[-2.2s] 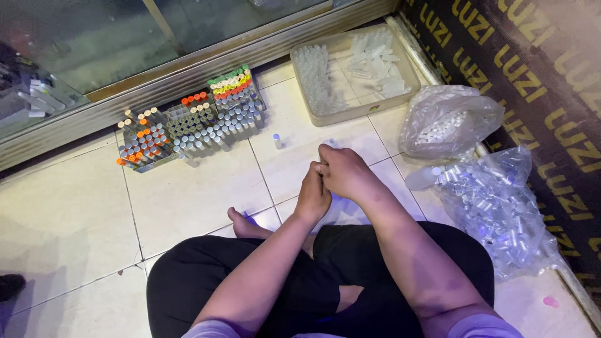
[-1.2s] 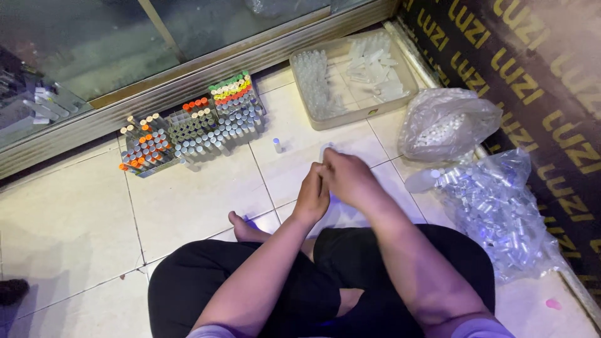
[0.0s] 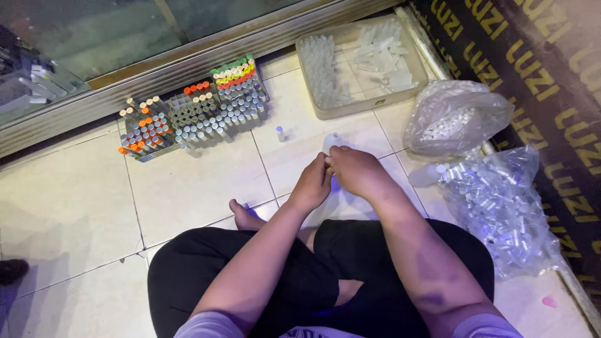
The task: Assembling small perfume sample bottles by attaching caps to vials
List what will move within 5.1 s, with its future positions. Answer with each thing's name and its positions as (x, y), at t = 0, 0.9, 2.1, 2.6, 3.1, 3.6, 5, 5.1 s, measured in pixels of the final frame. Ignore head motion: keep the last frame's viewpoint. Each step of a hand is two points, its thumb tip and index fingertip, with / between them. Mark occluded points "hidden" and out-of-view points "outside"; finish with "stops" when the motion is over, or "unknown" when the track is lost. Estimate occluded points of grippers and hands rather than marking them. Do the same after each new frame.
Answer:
left hand: (331, 167)/(329, 167) (321, 152)/(325, 151) stops
right hand: (338, 167)/(335, 164) (345, 149)/(344, 144) (349, 153)/(337, 162) (350, 150)/(329, 145) (349, 152)/(329, 151) (350, 149)/(331, 147) (352, 151)/(328, 138) (349, 153)/(332, 162)

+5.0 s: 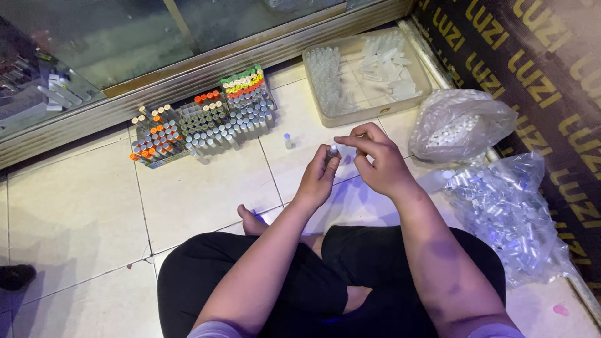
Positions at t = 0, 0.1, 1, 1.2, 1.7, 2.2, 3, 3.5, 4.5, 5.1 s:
small clear roller-top vial: (332, 154) (332, 154) (332, 154) (332, 154) (332, 154) (332, 154) (333, 155) (330, 155) (363, 198) (424, 210)
left hand: (336, 157)/(339, 157) (336, 158)/(339, 158) (336, 158)/(339, 158) (336, 158)/(339, 158) (337, 158)/(340, 158) (336, 158)/(339, 158) (337, 158)/(340, 158) (335, 158)/(338, 158) (372, 205)/(372, 200) (433, 219)/(431, 212)
right hand: (363, 154)/(340, 141) (360, 157)/(344, 165) (361, 153)/(342, 149) (361, 153)/(346, 160) (361, 156)/(339, 150) (363, 155)/(346, 159) (363, 156)/(341, 152) (365, 157)/(350, 163) (438, 243)/(430, 237) (504, 230)/(499, 224)

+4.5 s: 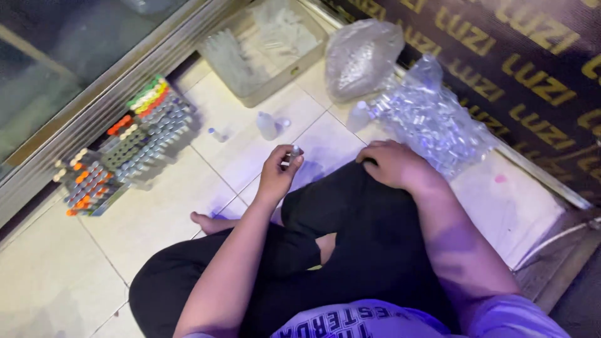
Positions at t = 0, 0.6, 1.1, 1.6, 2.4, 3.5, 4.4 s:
small clear roller-top vial: (292, 155) (350, 143) (383, 133) (381, 130) (259, 139) (237, 145) (237, 146)
silver vial cap: hidden hidden hidden (416, 114) (264, 121) (248, 134) (248, 136)
left hand: (303, 158)/(301, 153) (360, 147)/(357, 142) (389, 139)/(389, 133) (390, 136)/(389, 130) (270, 142)/(267, 136) (251, 144)/(245, 133) (250, 145)/(244, 135)
right hand: (364, 164)/(359, 163) (424, 132)/(421, 129) (404, 128)/(399, 126) (416, 119)/(415, 111) (272, 116)/(259, 112) (246, 117)/(255, 139) (254, 128)/(250, 125)

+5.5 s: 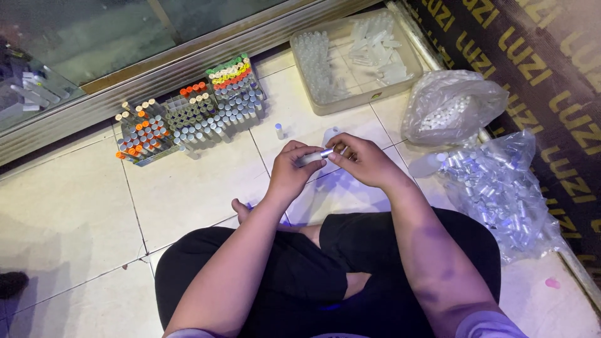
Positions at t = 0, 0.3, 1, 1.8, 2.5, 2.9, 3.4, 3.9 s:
left hand: (324, 162)/(321, 151) (324, 162)/(322, 151) (322, 164)/(320, 152) (321, 166)/(319, 153) (325, 167)/(317, 148) (328, 174)/(317, 152) (290, 126)/(312, 131) (278, 125)/(306, 121)
right hand: (331, 156)/(328, 147) (330, 153)/(328, 149) (329, 152)/(329, 157) (322, 152)/(325, 163) (319, 149)/(319, 155) (316, 157)/(317, 159) (310, 158)/(313, 156) (327, 146)/(333, 152)

